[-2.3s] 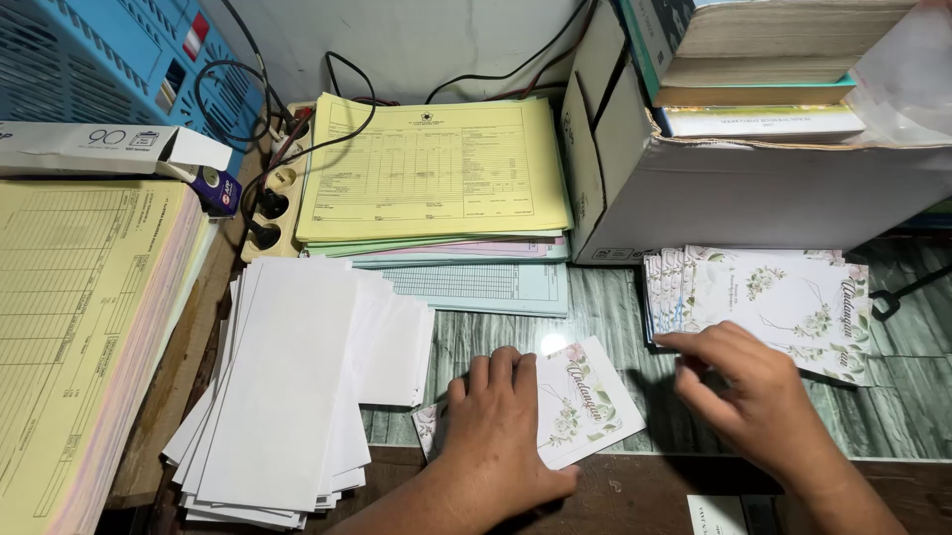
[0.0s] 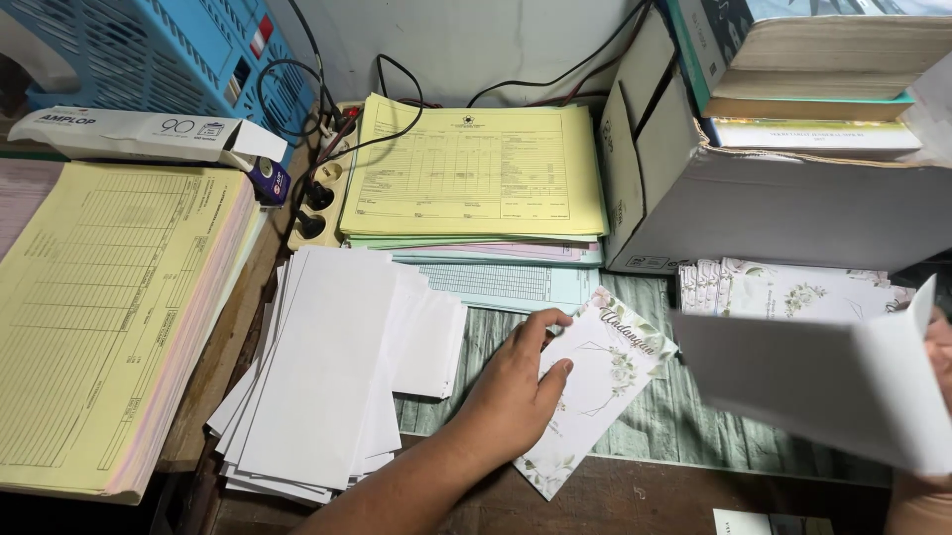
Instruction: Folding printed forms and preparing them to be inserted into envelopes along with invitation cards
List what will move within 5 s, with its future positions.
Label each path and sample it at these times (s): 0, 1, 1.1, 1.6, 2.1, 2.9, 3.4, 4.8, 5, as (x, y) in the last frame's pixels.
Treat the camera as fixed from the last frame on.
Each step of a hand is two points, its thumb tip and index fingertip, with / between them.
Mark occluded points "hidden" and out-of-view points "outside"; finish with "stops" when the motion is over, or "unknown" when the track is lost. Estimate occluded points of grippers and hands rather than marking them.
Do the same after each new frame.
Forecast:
floral invitation card: (593, 391) (586, 400) (586, 400) (586, 394) (580, 399) (632, 412) (803, 334) (748, 369) (726, 377)
thick stack of floral invitation cards: (796, 294) (796, 294) (796, 294) (796, 294) (796, 294) (796, 294) (796, 294) (785, 340) (788, 345)
left hand: (566, 363)/(568, 329) (307, 329)/(286, 262) (303, 347)/(285, 290) (616, 454)/(569, 339) (588, 468)/(544, 364) (613, 419)/(616, 373) (609, 401)/(602, 342) (696, 342)/(630, 291) (665, 350)/(606, 285)

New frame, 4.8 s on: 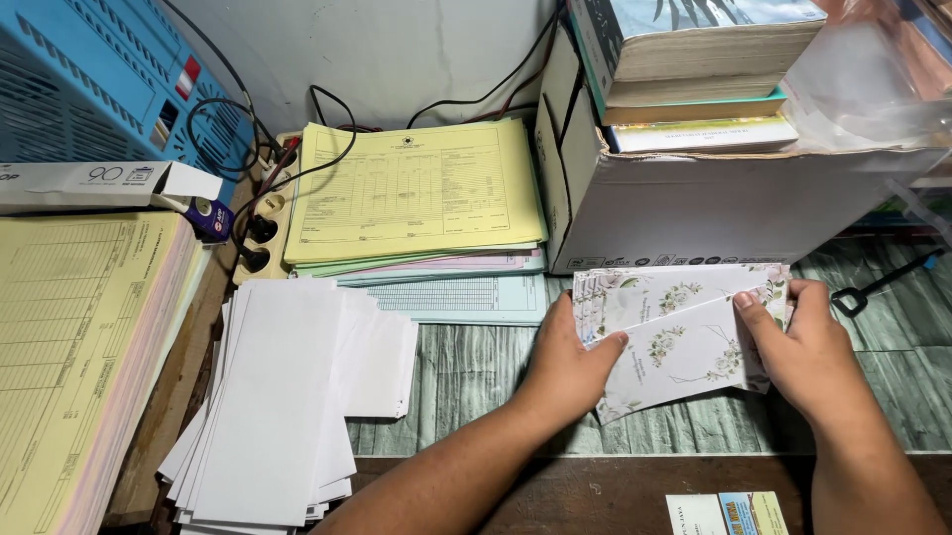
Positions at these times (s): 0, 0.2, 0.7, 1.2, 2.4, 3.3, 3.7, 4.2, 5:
floral invitation card: (684, 355) (661, 365) hidden hidden hidden hidden hidden hidden hidden
thick stack of floral invitation cards: (681, 327) (666, 335) (586, 353) (581, 342) (561, 352) (568, 356) (568, 350) (571, 362) (573, 361)
left hand: (622, 335)/(565, 292) (590, 347)/(537, 290) (512, 397)/(501, 344) (507, 376)/(493, 337) (520, 373)/(481, 324) (516, 395)/(478, 307) (535, 398)/(489, 322) (530, 411)/(492, 332) (505, 385)/(501, 360)
right hand: (742, 298)/(784, 289) (717, 329)/(739, 277) (669, 386)/(671, 344) (647, 371)/(655, 307) (646, 362)/(641, 327) (626, 398)/(649, 301) (665, 377)/(643, 307) (667, 383)/(651, 323) (768, 300)/(810, 272)

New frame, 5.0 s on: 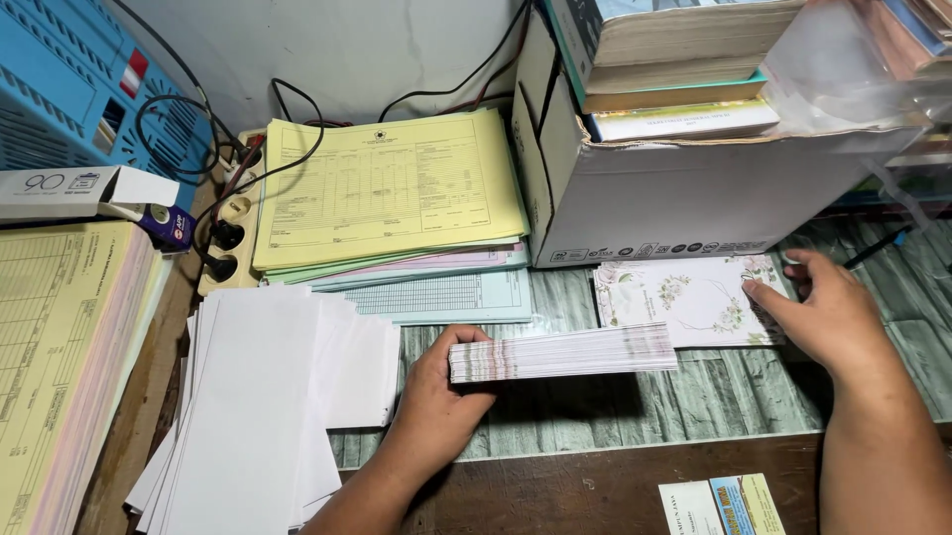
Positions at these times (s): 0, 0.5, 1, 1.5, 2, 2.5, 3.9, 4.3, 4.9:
thick stack of floral invitation cards: (562, 354) (560, 351) (561, 352) (562, 352) (562, 356) (594, 396) (560, 356) (558, 347) (565, 341)
thin stack of floral invitation cards: (692, 302) (691, 299) (690, 300) (684, 312) (699, 339) (668, 321) (557, 322) hidden hidden
left hand: (494, 381)/(489, 356) (493, 383)/(490, 354) (493, 382)/(490, 355) (495, 382)/(488, 353) (494, 387)/(492, 359) (518, 406)/(520, 384) (505, 390)/(480, 328) (513, 395)/(467, 304) (500, 383)/(476, 332)
right hand: (751, 281)/(789, 251) (730, 275)/(777, 247) (727, 280)/(769, 251) (736, 291)/(786, 292) (759, 361)/(749, 332) (745, 352)/(734, 325) (665, 337)/(635, 297) (646, 333)/(628, 289) (633, 372)/(638, 276)

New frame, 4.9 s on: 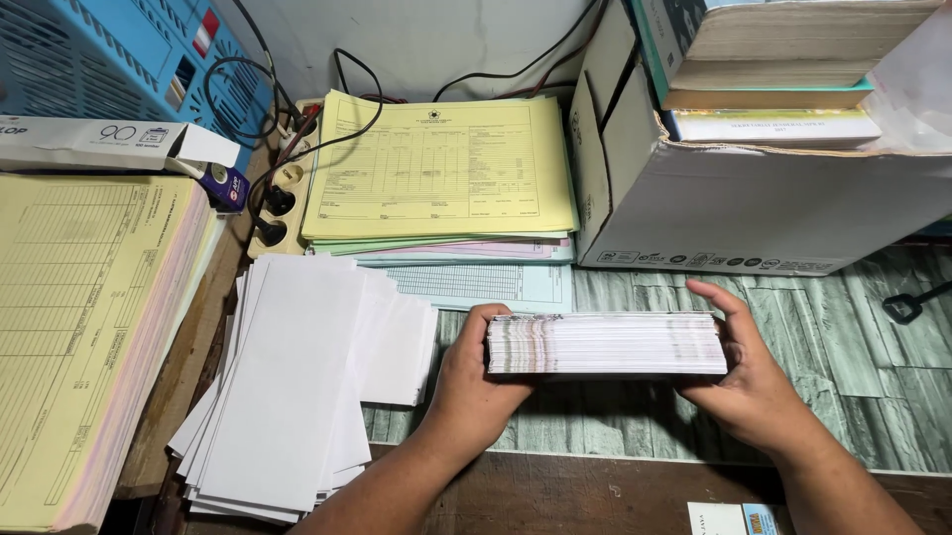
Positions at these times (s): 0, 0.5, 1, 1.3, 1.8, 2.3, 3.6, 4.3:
thick stack of floral invitation cards: (605, 345) (609, 354) (608, 347) (608, 348) (614, 363) (610, 351) (613, 363) (626, 374)
left hand: (536, 379)/(517, 326) (543, 398)/(524, 314) (535, 376)/(534, 339) (548, 389)/(510, 316) (558, 377)/(524, 327) (563, 397)/(512, 291) (543, 397)/(528, 336) (567, 391)/(546, 340)
right hand: (673, 385)/(690, 287) (666, 383)/(678, 325) (673, 376)/(678, 325) (690, 383)/(681, 319) (667, 375)/(680, 323) (669, 395)/(687, 309) (665, 395)/(680, 338) (686, 382)/(694, 334)

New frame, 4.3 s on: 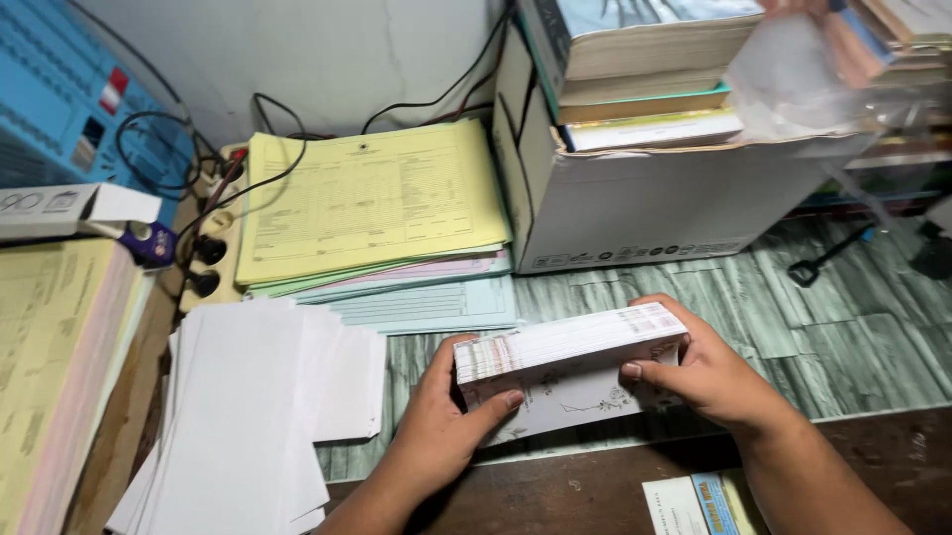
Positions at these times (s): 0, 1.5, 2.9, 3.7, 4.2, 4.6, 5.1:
white envelope: (223, 427) (223, 427) (223, 427) (269, 398) (289, 372) (466, 400) (554, 382)
thick stack of floral invitation cards: (571, 369) (897, 312) hidden hidden (731, 313) stops
left hand: (516, 394)/(492, 347) (521, 422)/(524, 405) (393, 414)/(356, 385) (313, 434)/(229, 338) (319, 444)/(247, 344) (412, 399)/(501, 370) (377, 407)/(315, 329)
right hand: (627, 368)/(629, 321) outside/(946, 295) unknown

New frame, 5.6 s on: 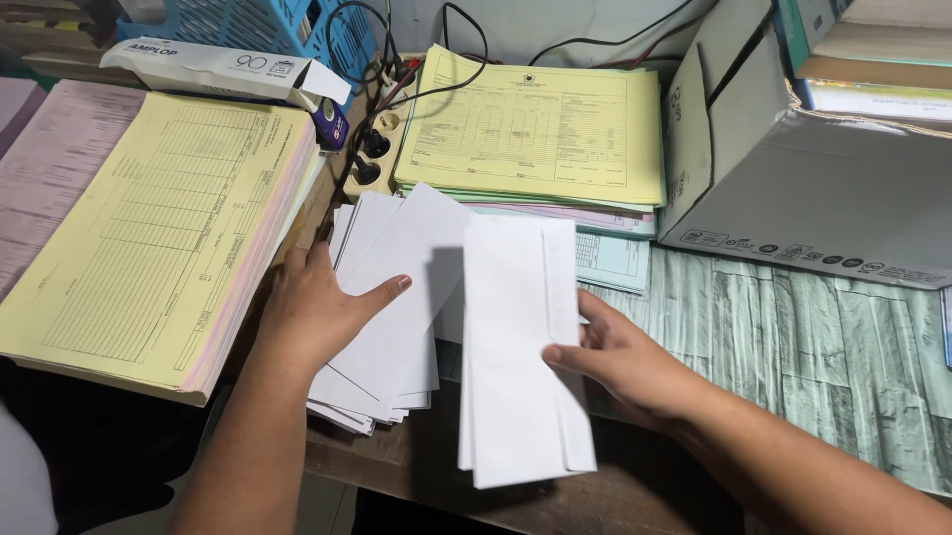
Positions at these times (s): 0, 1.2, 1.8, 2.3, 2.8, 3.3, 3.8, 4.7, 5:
white envelope: (525, 351) (380, 349) hidden hidden hidden hidden hidden hidden hidden
stack of white envelopes: (372, 312) (363, 318) (596, 283) (762, 291) (833, 321) (746, 335) (741, 337) (767, 353) (759, 323)
left hand: (406, 273)/(323, 246) (363, 330)/(353, 262) (572, 328)/(556, 293) (692, 386)/(641, 258) (739, 427)/(673, 225) (656, 363)/(591, 257) (641, 354)/(638, 283) (695, 379)/(672, 293) (680, 379)/(657, 284)
right hand: (541, 347)/(533, 300) (448, 380)/(453, 313) (621, 353)/(622, 316) (700, 386)/(713, 338) (799, 380)/(779, 299) (741, 489)/(785, 408) (730, 458)/(757, 397) (757, 404)/(768, 315) (727, 350)/(745, 312)

